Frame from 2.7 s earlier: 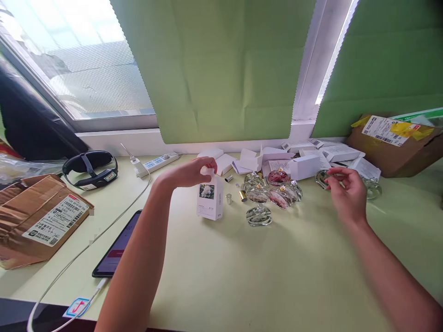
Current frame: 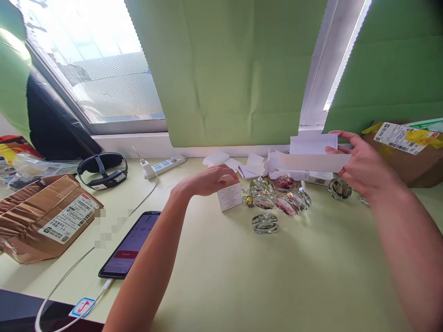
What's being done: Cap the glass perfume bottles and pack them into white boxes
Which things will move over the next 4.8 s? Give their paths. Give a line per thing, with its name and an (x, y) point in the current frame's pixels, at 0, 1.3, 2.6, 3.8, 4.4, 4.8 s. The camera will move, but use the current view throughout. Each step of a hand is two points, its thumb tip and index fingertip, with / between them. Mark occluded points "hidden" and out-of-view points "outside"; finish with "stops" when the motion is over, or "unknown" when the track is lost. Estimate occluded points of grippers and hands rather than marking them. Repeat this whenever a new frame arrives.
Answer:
white printed perfume box: (230, 196) (231, 197) (231, 197) (234, 196) (239, 195) (238, 195)
white cardboard box insert: hidden (264, 181) (273, 171) (237, 161) stops
left hand: (226, 181)/(239, 183) (255, 167)/(267, 160) (259, 167)/(264, 150) (226, 179)/(236, 175) (234, 187)/(240, 183) (233, 183)/(243, 184)

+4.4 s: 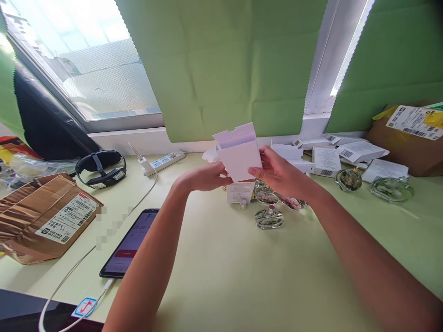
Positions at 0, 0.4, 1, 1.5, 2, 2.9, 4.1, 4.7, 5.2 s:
white printed perfume box: (240, 191) (240, 190) (241, 191) (239, 191) (237, 191) (237, 187) (242, 193) (253, 169) (269, 184)
white cardboard box insert: (239, 154) (238, 155) (238, 165) (237, 165) (236, 167) (236, 169) hidden hidden hidden
left hand: (235, 182)/(241, 178) (234, 178)/(244, 178) (231, 182)/(242, 170) (239, 179)/(246, 165) (236, 179)/(243, 167) (236, 174)/(243, 167) (242, 204)/(242, 193) (250, 173)/(255, 161) (269, 213)/(256, 178)
right hand: (249, 173)/(248, 161) (249, 172)/(248, 161) (246, 175)/(251, 172) (245, 175)/(251, 176) (249, 160)/(253, 174) (244, 172)/(247, 172) (249, 191)/(250, 190) (257, 167)/(266, 166) unknown

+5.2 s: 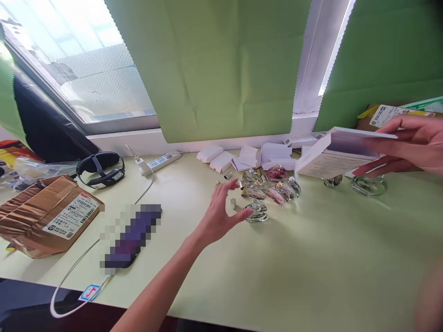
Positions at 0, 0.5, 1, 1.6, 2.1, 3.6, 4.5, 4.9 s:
white printed perfume box: (247, 181) (259, 194) (272, 209) (274, 223) (276, 227) (272, 215) stops
round clear glass perfume bottle: (256, 213) (252, 197) (249, 196) stops
left hand: (250, 207)/(240, 177) (247, 206)/(247, 184) (253, 216)/(246, 198) (267, 234)/(274, 230) (270, 234)/(267, 212) (259, 220)/(264, 215) (249, 212)/(245, 196) (243, 200)/(242, 185)

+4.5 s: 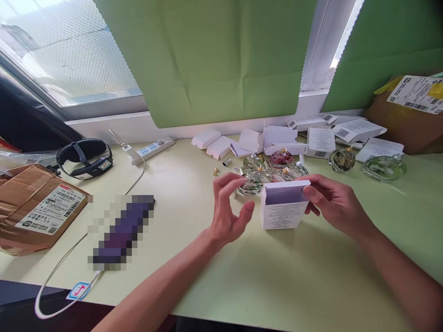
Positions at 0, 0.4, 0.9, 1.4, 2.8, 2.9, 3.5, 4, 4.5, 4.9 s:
round clear glass perfume bottle: (251, 185) (250, 183) (247, 178) (247, 175) (258, 169) (258, 168) (260, 169) stops
silver bottle cap: hidden hidden hidden hidden (238, 183) (238, 182) (237, 170) (237, 173) (238, 177) (238, 177)
left hand: (253, 201)/(249, 183) (244, 188)/(243, 171) (242, 183)/(236, 166) (242, 180)/(229, 163) (239, 189)/(238, 180) (241, 190)/(238, 180) (231, 173)/(234, 166) (233, 175)/(238, 167) (238, 175)/(245, 166) (238, 179)/(245, 164)
right hand: (300, 190)/(290, 186) (311, 194)/(298, 182) (334, 166)/(326, 169) (268, 168)/(257, 153) (259, 168)/(251, 144) (259, 168)/(251, 145) (259, 172)/(248, 161) (256, 180)/(241, 166) (258, 180)/(241, 167) (259, 181)/(242, 171)

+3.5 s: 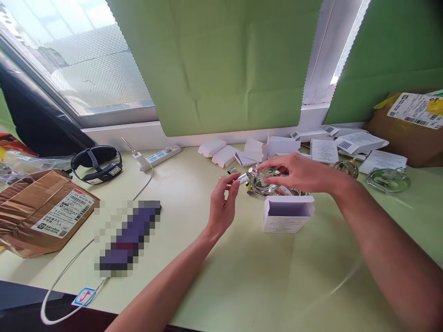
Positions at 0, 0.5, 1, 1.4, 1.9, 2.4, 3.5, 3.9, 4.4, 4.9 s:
white printed perfume box: (287, 215) (287, 215) (287, 215) (287, 215) (287, 215) (278, 208) (267, 203) stops
round clear glass perfume bottle: (266, 179) (265, 182) (265, 182) (266, 182) (269, 168) (292, 165) (263, 186) (264, 187) (263, 187) (266, 190)
silver bottle cap: (243, 179) (244, 183) (245, 186) (245, 186) (256, 153) (305, 130) (266, 172) (270, 175) (268, 177) (269, 181)
left hand: (238, 182)/(240, 175) (240, 185)/(245, 176) (245, 185)/(251, 176) (245, 189)/(251, 174) (261, 207)/(249, 181) (265, 216)/(268, 200) (259, 206)/(251, 186) (258, 204)/(253, 185) (255, 202)/(252, 183) (259, 207)/(255, 185)
right hand: (265, 182)/(254, 171) (262, 190)/(247, 176) (264, 189)/(248, 176) (265, 191)/(249, 181) (273, 168)/(264, 147) (300, 164)/(286, 143) (270, 189)/(265, 179) (272, 191)/(271, 180) (270, 189)/(257, 181) (270, 194)/(261, 184)

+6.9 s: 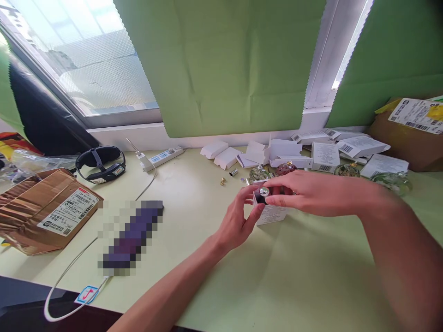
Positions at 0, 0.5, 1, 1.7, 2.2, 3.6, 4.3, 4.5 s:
left hand: (261, 208)/(260, 188) (264, 212)/(263, 188) (256, 204)/(260, 186) (256, 205)/(262, 186) (257, 205)/(259, 187) (257, 204)/(257, 195) (252, 201)/(261, 198) (254, 203)/(261, 198)
right hand: (269, 198)/(268, 203) (287, 201)/(284, 185) (277, 202)/(285, 197) (285, 195)/(277, 197) (278, 203)/(281, 199) (269, 193)/(260, 192) (271, 196)/(261, 190) (271, 192)/(261, 190)

